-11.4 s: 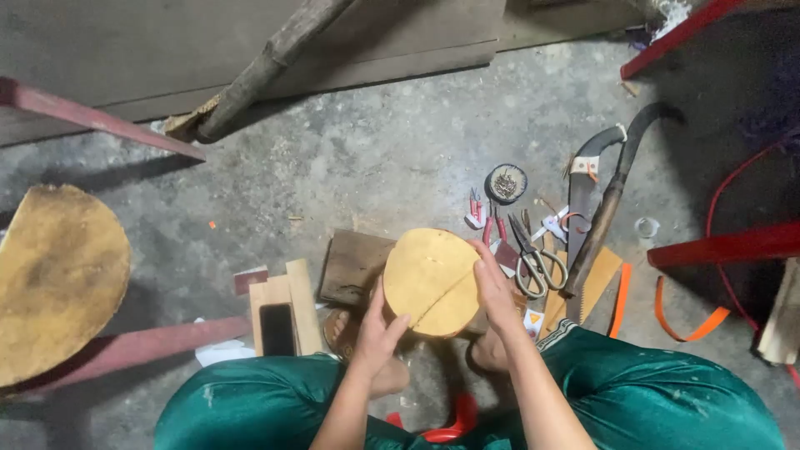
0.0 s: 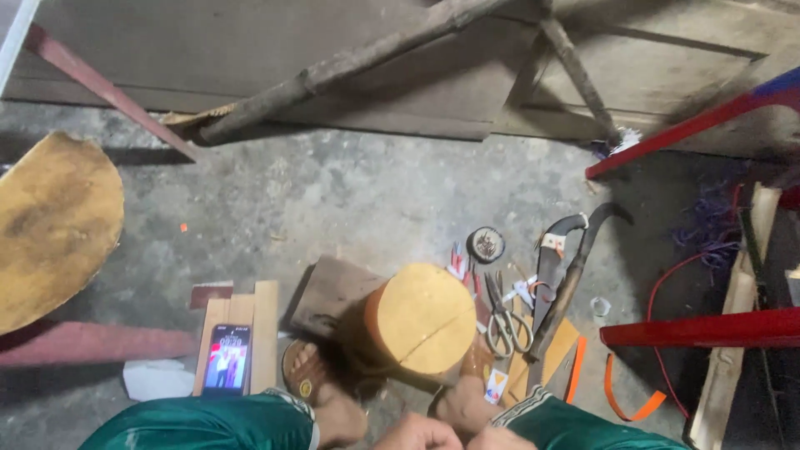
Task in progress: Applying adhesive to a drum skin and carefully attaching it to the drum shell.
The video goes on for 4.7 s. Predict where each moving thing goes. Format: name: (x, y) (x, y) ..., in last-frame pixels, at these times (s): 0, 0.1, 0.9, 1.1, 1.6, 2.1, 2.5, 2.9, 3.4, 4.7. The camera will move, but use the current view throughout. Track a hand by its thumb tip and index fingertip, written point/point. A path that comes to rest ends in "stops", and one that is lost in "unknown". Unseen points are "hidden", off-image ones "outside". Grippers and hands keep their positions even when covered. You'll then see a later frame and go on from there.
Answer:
small orange drum with yellow skin: (422, 318) (422, 318) (421, 289) (422, 293) (423, 296) (415, 300) (406, 301) stops

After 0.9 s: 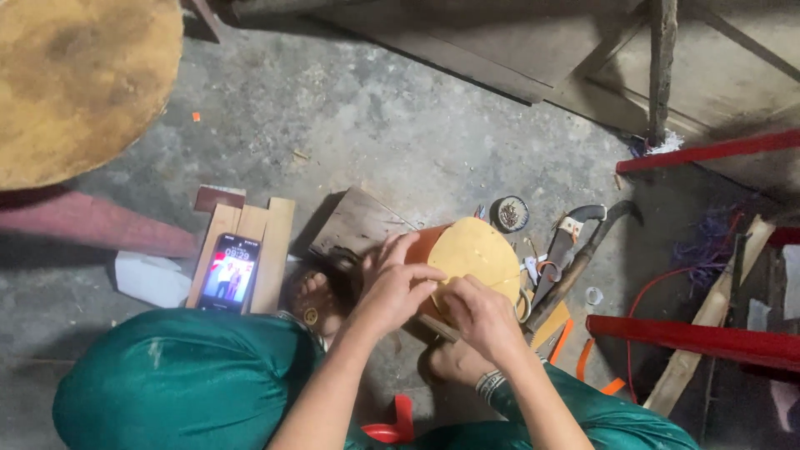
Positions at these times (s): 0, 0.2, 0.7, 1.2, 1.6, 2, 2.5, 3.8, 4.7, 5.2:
small orange drum with yellow skin: (465, 265) (463, 269) (458, 272) stops
left hand: (435, 287)/(444, 280) (426, 293)/(447, 277) (443, 280)/(449, 275) (428, 285)/(434, 292) (421, 300)/(432, 300) (423, 304)/(431, 305) (425, 295)/(437, 288) (422, 310)/(436, 305) stops
right hand: (447, 298)/(445, 299) (466, 291)/(460, 292) (462, 287)/(462, 294) (449, 304)/(445, 297) (440, 304)/(436, 307) (441, 307)/(434, 305) (447, 304)/(441, 301) (445, 310)/(441, 313) stops

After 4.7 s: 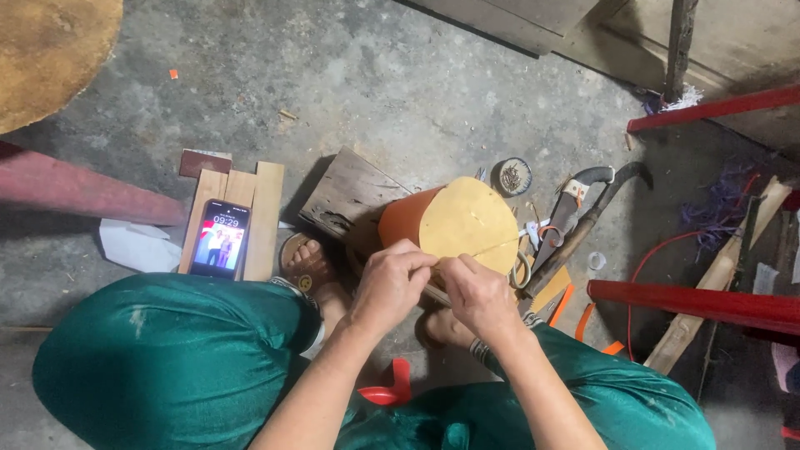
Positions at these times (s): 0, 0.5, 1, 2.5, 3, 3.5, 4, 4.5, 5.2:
small orange drum with yellow skin: (458, 230) (459, 231) (455, 247) (474, 252) (472, 247) (476, 244) (471, 244) stops
claw hammer: hidden hidden hidden hidden (489, 321) (498, 321) (510, 340) (491, 318) (525, 325)
left hand: (425, 268)/(440, 264) (425, 270)/(441, 266) (422, 285)/(426, 279) (446, 287)/(449, 287) (449, 285)/(450, 286) (444, 287)/(449, 283) (445, 282)/(447, 284) (445, 285)/(448, 279) (449, 248)/(454, 199)
right hand: (449, 268)/(444, 276) (448, 270)/(445, 277) (545, 355)/(550, 321) unknown

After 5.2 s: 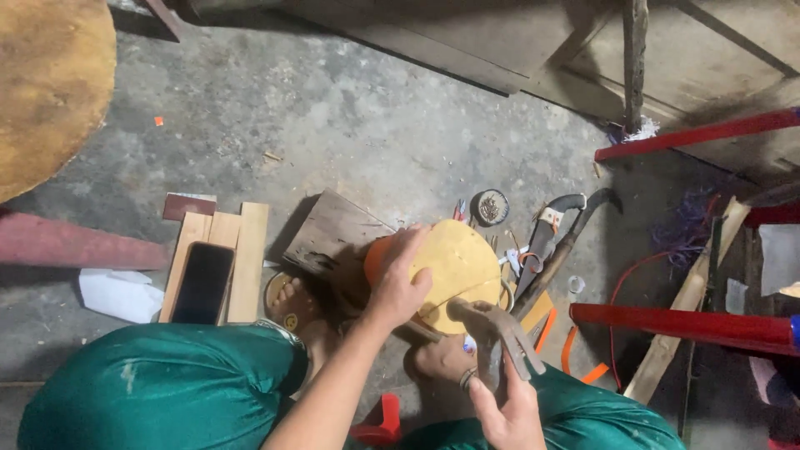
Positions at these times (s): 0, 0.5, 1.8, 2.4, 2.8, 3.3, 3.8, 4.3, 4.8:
claw hammer: (498, 344) (479, 351) (470, 343) (513, 349) (468, 337) (460, 337) (471, 340) (459, 344) (483, 351)
left hand: (422, 271)/(425, 225) (425, 273)/(429, 230) (421, 272)/(426, 230) (433, 309)/(410, 306) (418, 306)/(409, 310) (408, 257)/(406, 228) (407, 260)/(407, 230) (408, 262)/(414, 233) (407, 263)/(415, 234)
right hand: (476, 385)/(495, 339) (466, 387)/(478, 348) (458, 381)/(476, 344) (500, 389)/(525, 337) (459, 375)/(472, 331) (460, 365)/(462, 325) (465, 369)/(469, 328) (454, 389)/(473, 338) (469, 398)/(493, 350)

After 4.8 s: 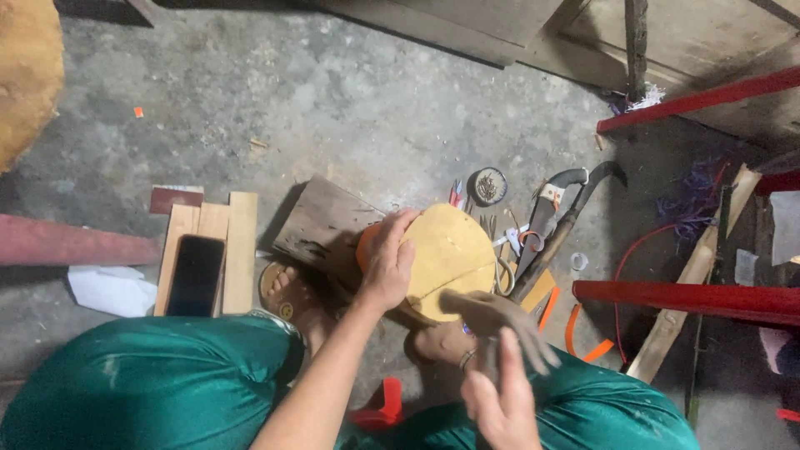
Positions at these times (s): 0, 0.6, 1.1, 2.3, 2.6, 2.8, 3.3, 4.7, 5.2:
small orange drum with yellow skin: (438, 260) (439, 258) (438, 259) (436, 267) (432, 266) (434, 270) (421, 259) (427, 271) (428, 262)
claw hammer: (491, 331) (529, 341) (480, 340) (516, 350) (475, 332) (546, 330) (468, 293) (494, 359) (484, 346)
left hand: (411, 243)/(419, 213) (413, 245)/(420, 213) (411, 244)/(418, 213) (409, 251)/(419, 220) (408, 248)/(416, 218) (417, 241)/(408, 198) (390, 225)/(400, 204) (420, 285)/(398, 226) (427, 298)/(410, 243)
right hand: (477, 379)/(502, 330) (498, 385)/(534, 324) (462, 379)/(486, 341) (482, 393)/(506, 345) (464, 378)/(487, 330) (524, 364)/(529, 335) (471, 278)/(493, 259) (482, 397)/(499, 353) (479, 391)/(493, 340)

